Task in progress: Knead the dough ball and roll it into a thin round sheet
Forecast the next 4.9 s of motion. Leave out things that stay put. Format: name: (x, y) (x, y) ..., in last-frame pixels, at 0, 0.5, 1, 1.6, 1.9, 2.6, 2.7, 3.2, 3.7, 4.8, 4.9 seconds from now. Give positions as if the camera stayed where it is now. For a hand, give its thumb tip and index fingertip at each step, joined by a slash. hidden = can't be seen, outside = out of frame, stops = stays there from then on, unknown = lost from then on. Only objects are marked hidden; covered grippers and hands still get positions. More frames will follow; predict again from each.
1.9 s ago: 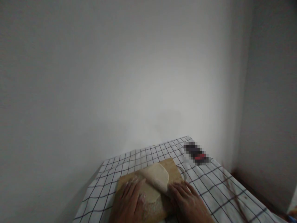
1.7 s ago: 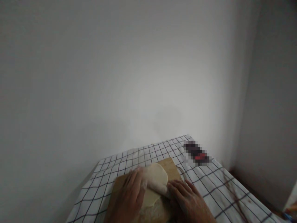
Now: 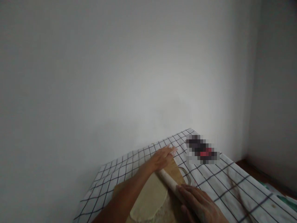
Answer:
wooden rolling pin: (171, 183) (164, 196) (169, 190) (169, 189) (171, 187) (175, 182) (174, 184) (156, 221) (174, 174) outside outside
left hand: (172, 153)/(177, 149) (151, 176)/(156, 163) (163, 161)/(168, 154) (164, 161)/(169, 155) unknown
right hand: (185, 208)/(176, 189) outside/(168, 205) (184, 222)/(171, 197) (184, 219)/(170, 199) unknown

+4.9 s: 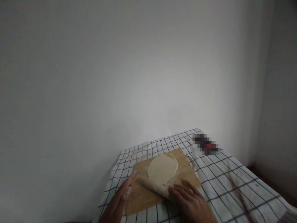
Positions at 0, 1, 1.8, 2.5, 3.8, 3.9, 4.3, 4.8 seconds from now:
wooden rolling pin: (158, 188) (168, 140) (170, 140) (169, 141) (170, 142) (170, 135) (168, 151) (171, 141)
flat round dough sheet: (162, 168) (165, 172) (165, 172) (160, 169) (156, 159) (157, 148) (164, 167) (161, 171)
left hand: (129, 189)/(136, 176) (168, 157)/(171, 153) (168, 159)/(170, 157) (161, 150)/(164, 150) (148, 134)/(152, 134) (146, 134)/(149, 135) (143, 168)/(147, 166) (144, 160)/(147, 158)
right hand: (183, 197)/(170, 186) (171, 145)/(172, 145) (172, 145)/(173, 146) (170, 152)/(174, 155) (165, 156)/(174, 158) (166, 148)/(172, 151) (172, 160)/(172, 160) (176, 148)/(177, 148)

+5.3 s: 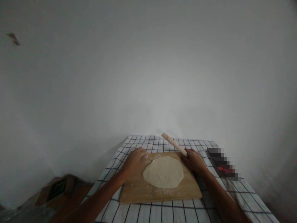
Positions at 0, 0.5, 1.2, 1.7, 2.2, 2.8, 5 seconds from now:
wooden rolling pin: (177, 146) (178, 148) (181, 147) (182, 144) (186, 142) (174, 151) (162, 198)
flat round dough sheet: (163, 172) (165, 175) (169, 180) stops
right hand: (184, 155)/(184, 154) (184, 158)/(185, 158) (185, 156)/(186, 157) (186, 155)/(187, 156) (188, 152)/(188, 153) (180, 159)/(184, 164) unknown

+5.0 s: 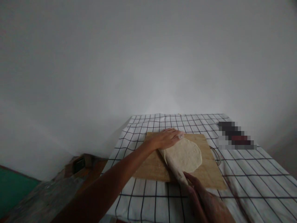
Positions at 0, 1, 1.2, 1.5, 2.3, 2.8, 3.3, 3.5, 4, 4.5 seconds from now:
wooden rolling pin: (175, 169) (185, 179) (185, 168) (183, 179) (192, 172) (193, 168) (192, 168) (189, 151) (191, 164) (196, 180)
left hand: (182, 137)/(186, 135) (180, 149)/(185, 138) (183, 145)/(187, 135) (176, 154)/(182, 141) (181, 157)/(187, 143) (181, 155)/(184, 142) (179, 159)/(184, 144) (178, 146)/(179, 136) (182, 155)/(185, 142) (181, 181)/(187, 160)

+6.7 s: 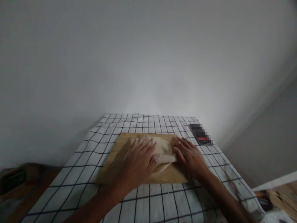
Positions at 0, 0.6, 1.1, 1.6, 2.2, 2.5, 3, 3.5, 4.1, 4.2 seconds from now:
wooden rolling pin: (161, 159) (161, 147) (164, 164) (160, 143) (164, 146) (168, 158) (160, 138) (164, 142) (174, 162) (173, 165)
left hand: (156, 156)/(158, 145) (153, 138)/(153, 133) (157, 171)/(160, 152) (153, 137)/(152, 131) (159, 146)/(157, 136) (163, 170)/(164, 152) (152, 134)/(153, 131) (159, 141)/(156, 132) (163, 172)/(171, 155) (164, 169)/(172, 153)
right hand: (176, 151)/(173, 146) (169, 133)/(167, 134) (182, 168)/(179, 151) (167, 126)/(167, 129) (174, 136)/(170, 134) (183, 158)/(179, 145) (166, 123)/(166, 127) (172, 134)/(169, 134) (187, 167)/(186, 163) (189, 165)/(187, 163)

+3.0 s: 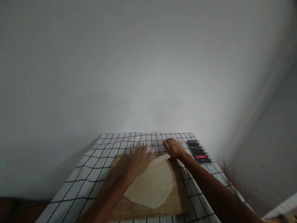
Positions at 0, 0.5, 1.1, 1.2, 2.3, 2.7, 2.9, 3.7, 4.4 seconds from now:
wooden rolling pin: (158, 159) (163, 163) (173, 189) (173, 192) (173, 200) (171, 180) (169, 166) (171, 171) (158, 164)
left hand: (150, 156)/(151, 151) (158, 163)/(154, 153) (162, 203)/(170, 181) (163, 198)/(171, 177) (158, 206)/(168, 186) (162, 174)/(167, 163) (161, 156)/(162, 149) (166, 167)/(166, 157) (155, 154)/(158, 149)
right hand: (164, 142)/(164, 146) (170, 154)/(168, 154) (188, 193)/(187, 189) (190, 191)/(187, 188) (188, 210)/(187, 202) (187, 175)/(183, 172) (182, 151)/(180, 156) (180, 176)/(181, 170) (170, 170)/(168, 164)

